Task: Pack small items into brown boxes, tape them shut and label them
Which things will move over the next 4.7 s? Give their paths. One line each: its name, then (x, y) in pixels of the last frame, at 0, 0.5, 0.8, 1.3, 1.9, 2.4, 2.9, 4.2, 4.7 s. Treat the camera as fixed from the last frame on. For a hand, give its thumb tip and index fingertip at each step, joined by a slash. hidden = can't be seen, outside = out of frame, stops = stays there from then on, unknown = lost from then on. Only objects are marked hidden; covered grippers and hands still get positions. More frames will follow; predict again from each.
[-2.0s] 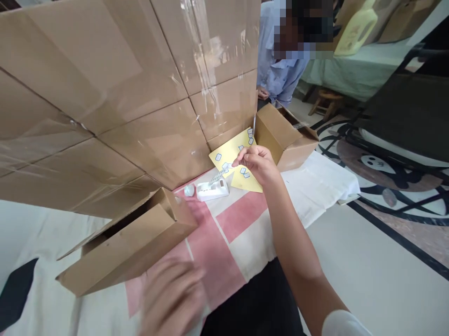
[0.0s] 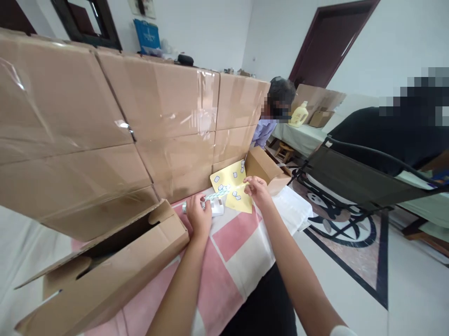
green-and-white patterned tape roll: (187, 206) (187, 206) (186, 209) (186, 216) (184, 209) (183, 204) (183, 204) (201, 205) (205, 214)
left hand: (204, 200)/(205, 197) (208, 201)/(209, 198) (210, 204)/(204, 200) (214, 206)/(199, 202) (212, 203)/(197, 202) (209, 201)/(197, 200) (207, 206)/(198, 200) (205, 203)/(201, 200) (218, 214)/(205, 214)
right hand: (247, 178)/(256, 188) (256, 197)/(267, 201) (258, 206)/(273, 207) (260, 206)/(274, 211) (256, 181)/(269, 187) (257, 181)/(270, 187) (265, 188)/(270, 198) (262, 199)/(261, 205) (275, 187)/(276, 199)

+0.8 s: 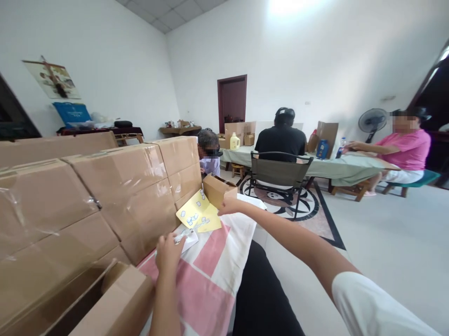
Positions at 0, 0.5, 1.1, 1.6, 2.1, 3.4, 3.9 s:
green-and-white patterned tape roll: (162, 251) (163, 257) (160, 252) (158, 249) (157, 248) (175, 240) (178, 241)
right hand: (218, 216)/(227, 211) (219, 215)/(228, 213) (208, 199)/(216, 199) (208, 198)/(217, 198) (219, 201)/(225, 206) (222, 211)/(224, 216) (224, 197)/(228, 205)

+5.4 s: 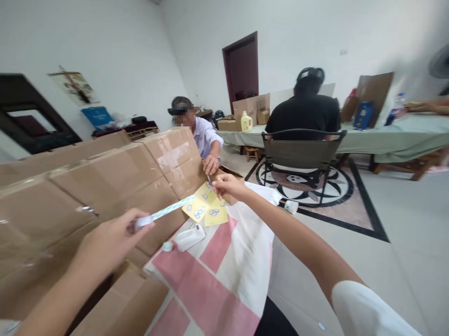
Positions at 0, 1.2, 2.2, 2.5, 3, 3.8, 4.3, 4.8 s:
brown cardboard box: (125, 303) (125, 303) (125, 303) (125, 303) (125, 303) (125, 303) (125, 303) (105, 332)
green-and-white patterned tape roll: (142, 223) (155, 241) (162, 250) (168, 249) stops
left hand: (147, 226)/(142, 226) (155, 240)/(157, 242) (159, 243)/(166, 239) (195, 243)/(192, 228) (197, 241)/(194, 228) (194, 241)/(191, 230) (183, 285)/(184, 288) outside
right hand: (208, 185)/(221, 186) (205, 214)/(214, 215) (201, 224)/(207, 222) (200, 217)/(209, 217) (202, 221)/(210, 217) (200, 219)/(208, 218) (185, 276)/(194, 274) outside/(50, 316)

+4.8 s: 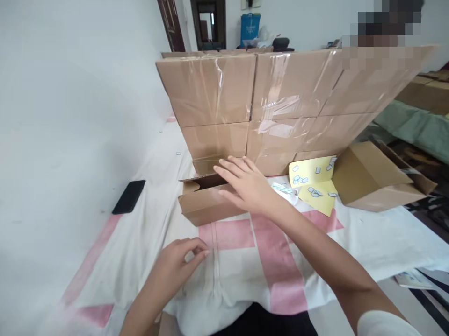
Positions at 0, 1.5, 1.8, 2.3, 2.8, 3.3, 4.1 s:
brown cardboard box: (214, 199) (213, 197) (219, 198) (316, 259) (437, 242) (385, 179) (383, 179)
left hand: (209, 253)/(208, 260) (202, 189)/(195, 191) (199, 191)/(196, 189) (245, 228)/(241, 214) (264, 239)/(262, 241) (270, 245)/(262, 244) (269, 243)/(264, 244)
right hand: (222, 193)/(217, 172) (214, 195)/(211, 186) (231, 191)/(232, 167) (350, 308)/(357, 266) (434, 265)/outside (389, 191)/(410, 187) (292, 189)/(294, 192)

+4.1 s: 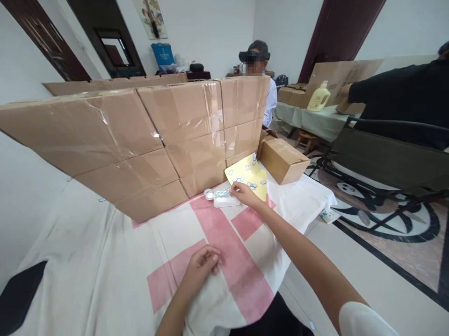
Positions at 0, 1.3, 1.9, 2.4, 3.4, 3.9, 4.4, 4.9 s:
green-and-white patterned tape roll: (209, 196) (209, 198) (202, 198) (204, 199) (232, 209) (228, 220) (227, 220) (239, 217)
left hand: (218, 254)/(218, 256) (209, 196)/(211, 195) (208, 202)/(206, 188) (205, 205)/(208, 195) (229, 211)/(237, 209) (222, 216)/(237, 212) (224, 221)/(231, 213) (219, 210)/(223, 211)
right hand: (230, 191)/(232, 193) (222, 187)/(226, 182) (205, 206)/(198, 192) (205, 205)/(202, 200) (233, 215)/(231, 213) (227, 228)/(224, 229) (229, 229)/(226, 230) (243, 219)/(241, 228)

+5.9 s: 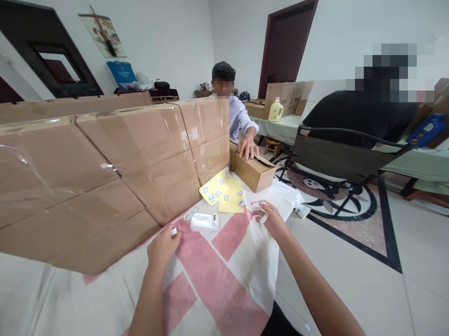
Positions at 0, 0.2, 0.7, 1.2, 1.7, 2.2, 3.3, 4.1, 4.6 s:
green-and-white patterned tape roll: (256, 207) (255, 216) (235, 239) (247, 242) (272, 247) (262, 230) stops
yellow label sheet: (232, 199) (232, 199) (232, 199) (232, 199) (232, 199) (236, 198) (237, 171) (240, 176) (239, 165)
left hand: (178, 231)/(176, 232) (193, 228)/(185, 219) (228, 240)/(234, 240) (249, 239)/(247, 242) (253, 237)/(251, 235) (238, 210)/(233, 204) (230, 166)/(233, 163) (237, 171)/(237, 171) (235, 174)/(231, 166)
right hand: (259, 202)/(255, 205) (253, 211)/(248, 214) (242, 237)/(241, 238) (252, 240)/(249, 240) (264, 249)/(266, 242) (255, 229)/(260, 226) stops

